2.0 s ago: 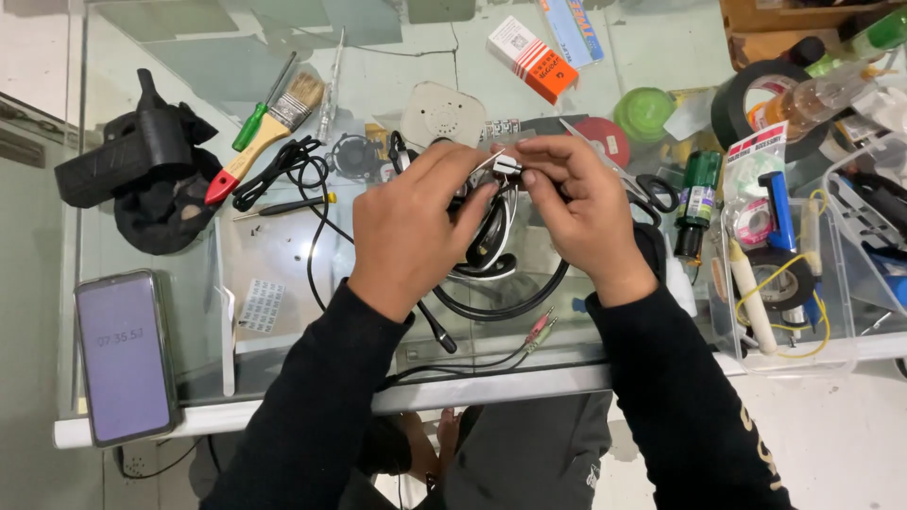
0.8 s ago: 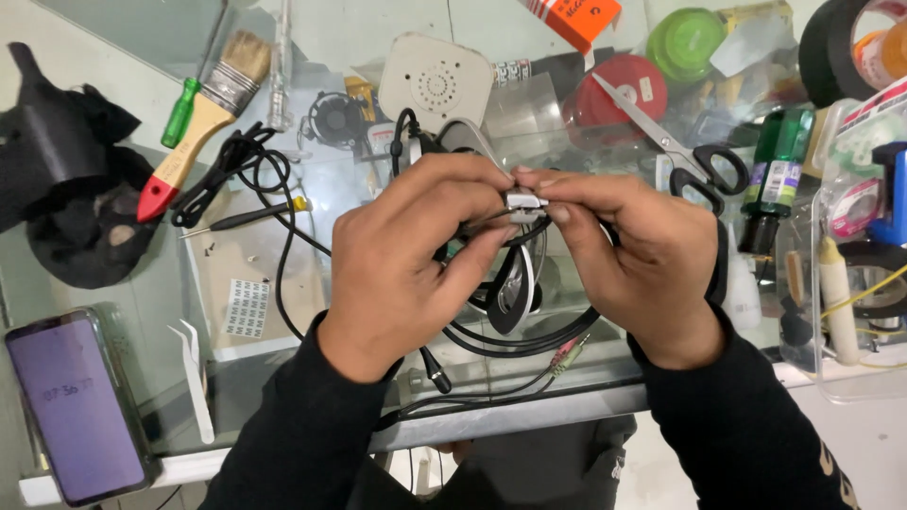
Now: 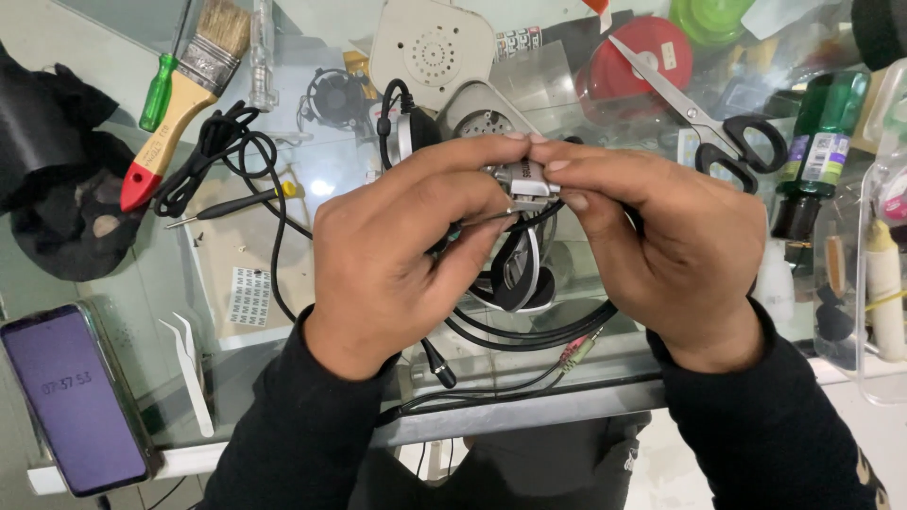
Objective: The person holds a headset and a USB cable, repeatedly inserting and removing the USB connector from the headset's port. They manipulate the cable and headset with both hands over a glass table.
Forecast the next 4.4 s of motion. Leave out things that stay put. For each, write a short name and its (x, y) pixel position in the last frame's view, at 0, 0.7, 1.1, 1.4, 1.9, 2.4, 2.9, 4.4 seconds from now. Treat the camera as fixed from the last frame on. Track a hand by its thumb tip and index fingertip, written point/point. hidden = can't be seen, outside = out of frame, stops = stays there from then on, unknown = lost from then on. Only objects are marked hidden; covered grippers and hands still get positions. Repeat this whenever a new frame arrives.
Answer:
small black-handled screwdriver: (456, 225) (457, 216) (460, 219) (462, 222) (463, 231) (470, 239) (459, 239) hidden
left hand: (494, 202)/(499, 215) (464, 191)/(479, 203) (462, 193)/(485, 200) (463, 198)/(490, 203) (480, 198)/(496, 206) (498, 194)/(503, 209) (494, 191)/(498, 201) (502, 222)/(486, 229)
right hand: (563, 185)/(553, 172) (567, 187)/(576, 156) (580, 164)/(591, 167) (581, 181)/(590, 180) (584, 200)/(589, 181) (572, 192)/(576, 191) (574, 207)/(561, 186) (592, 212)/(612, 227)

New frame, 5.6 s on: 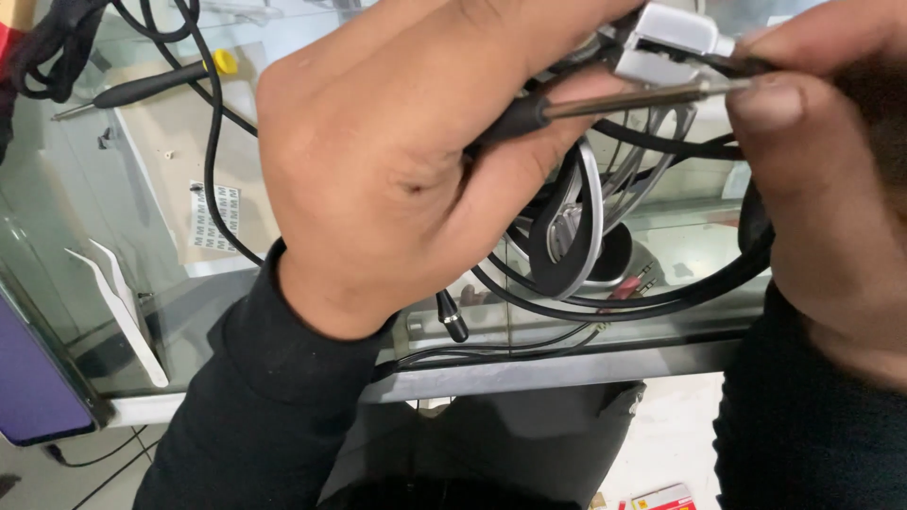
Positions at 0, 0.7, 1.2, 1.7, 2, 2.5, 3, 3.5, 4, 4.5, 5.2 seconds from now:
black and silver headset with cable: (584, 184) (609, 183) (610, 189) (623, 199) (628, 201) (632, 225) (620, 219) (612, 211) (607, 210) stops
small black-handled screwdriver: hidden (534, 148) (544, 151) (533, 166) (533, 170) (530, 220) (512, 208) (519, 192) (510, 191) (519, 197) (535, 206)
right hand: (758, 93)/(755, 53) (725, 100)/(757, 107) (723, 89)/(755, 99) (720, 123)/(742, 113) (720, 152)/(739, 126) (718, 195)/(750, 168) (734, 182)/(745, 164) (722, 186)/(742, 174) (742, 173)/(776, 192) (730, 177)/(748, 166) (733, 188)/(739, 156)

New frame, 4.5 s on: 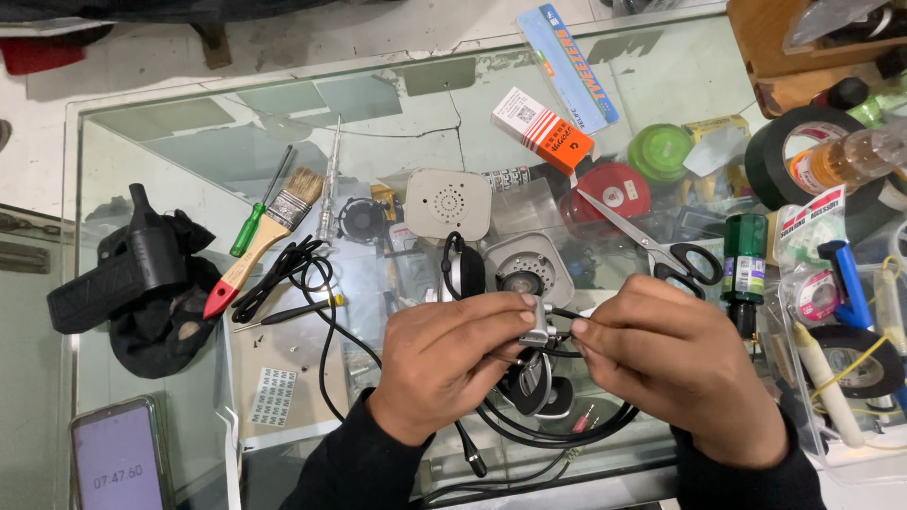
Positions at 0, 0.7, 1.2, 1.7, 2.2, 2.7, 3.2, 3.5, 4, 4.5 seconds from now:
black and silver headset with cable: (527, 360) (528, 361) (526, 362) (528, 360) (525, 360) (524, 360) (525, 362) (526, 362) (522, 371) (550, 396)
small black-handled screwdriver: (489, 356) (498, 360) (493, 361) (490, 355) (496, 360) (494, 359) (497, 361) (498, 362) (507, 368) (536, 384)
left hand: (525, 332)/(531, 318) (531, 332)/(535, 314) (530, 335)/(536, 313) (529, 334)/(533, 317) (525, 333)/(538, 306) (524, 333)/(539, 308) (525, 333)/(540, 308) (530, 336)/(541, 314) (534, 356)/(531, 324) (556, 368)/(530, 354)
right hand: (579, 343)/(583, 338) (583, 347)/(580, 334) (567, 347)/(575, 339) (576, 352)/(577, 338) (580, 346)/(575, 339) (583, 348)/(580, 340) (576, 351)/(572, 342) (577, 358)/(576, 352) (570, 360)/(567, 354) (565, 378)/(560, 340)

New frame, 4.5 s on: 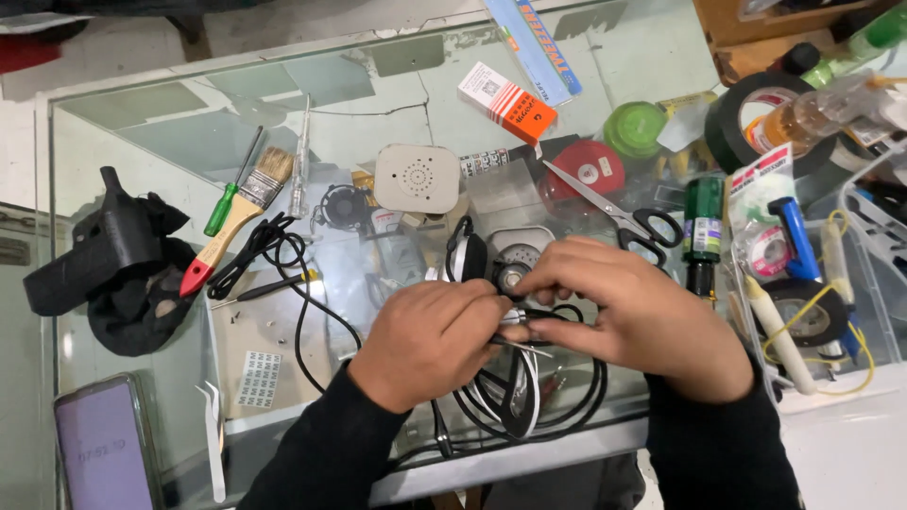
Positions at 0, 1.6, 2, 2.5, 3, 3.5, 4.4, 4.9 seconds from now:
black and silver headset with cable: (513, 351) (500, 348) (496, 332) (497, 334) (494, 344) (512, 352) (523, 351) (526, 352)
small black-handled screwdriver: (499, 340) hidden (239, 360) (171, 360) (213, 430) (494, 292) (501, 303) (505, 311)
right hand: (527, 335)/(522, 299) (526, 270)/(542, 279) (530, 262)/(541, 269) (526, 261)/(537, 267) (526, 268)/(540, 275) (528, 273)/(544, 283) stops

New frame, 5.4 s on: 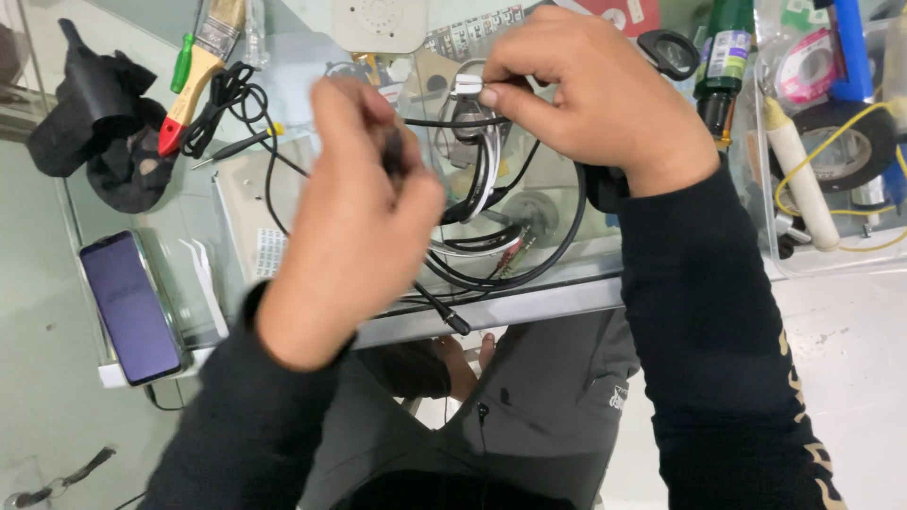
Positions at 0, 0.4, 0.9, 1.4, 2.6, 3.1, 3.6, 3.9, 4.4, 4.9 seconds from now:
small black-handled screwdriver: (394, 153) (448, 185) (448, 155) stops
left hand: (424, 168)/(394, 136) (441, 195)/(450, 194) (442, 173)/(448, 169) (438, 173)/(447, 168) (443, 173)/(444, 165) (445, 172)/(442, 166) (443, 175)/(439, 169) (441, 179)/(438, 174) (445, 179)/(442, 171) (448, 168)/(444, 162)

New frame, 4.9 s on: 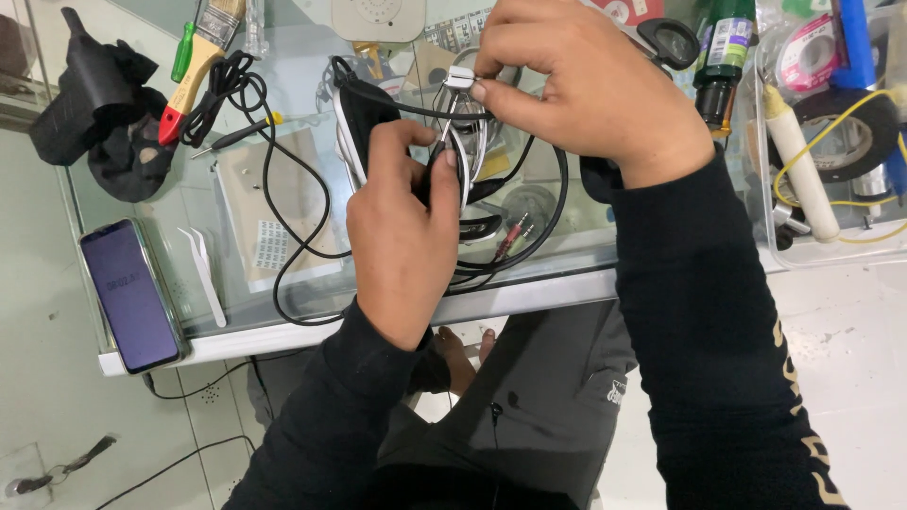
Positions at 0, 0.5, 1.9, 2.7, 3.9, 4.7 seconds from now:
black and silver headset with cable: (465, 173) (463, 171) (454, 169) (456, 172) (432, 161) (447, 166)
small black-handled screwdriver: (439, 146) (438, 145) (430, 140) (427, 142) (347, 165) (357, 20)
left hand: (442, 158)/(439, 151) (435, 162)/(430, 153) (420, 152)/(438, 159) (421, 158)/(425, 145) (362, 178)/(349, 212) (353, 44)/(367, 52)
right hand: (479, 83)/(496, 91) (479, 83)/(497, 88) (499, 90)/(505, 102) (509, 95)/(485, 92) (489, 74)/(468, 67) (507, 92)/(480, 94)

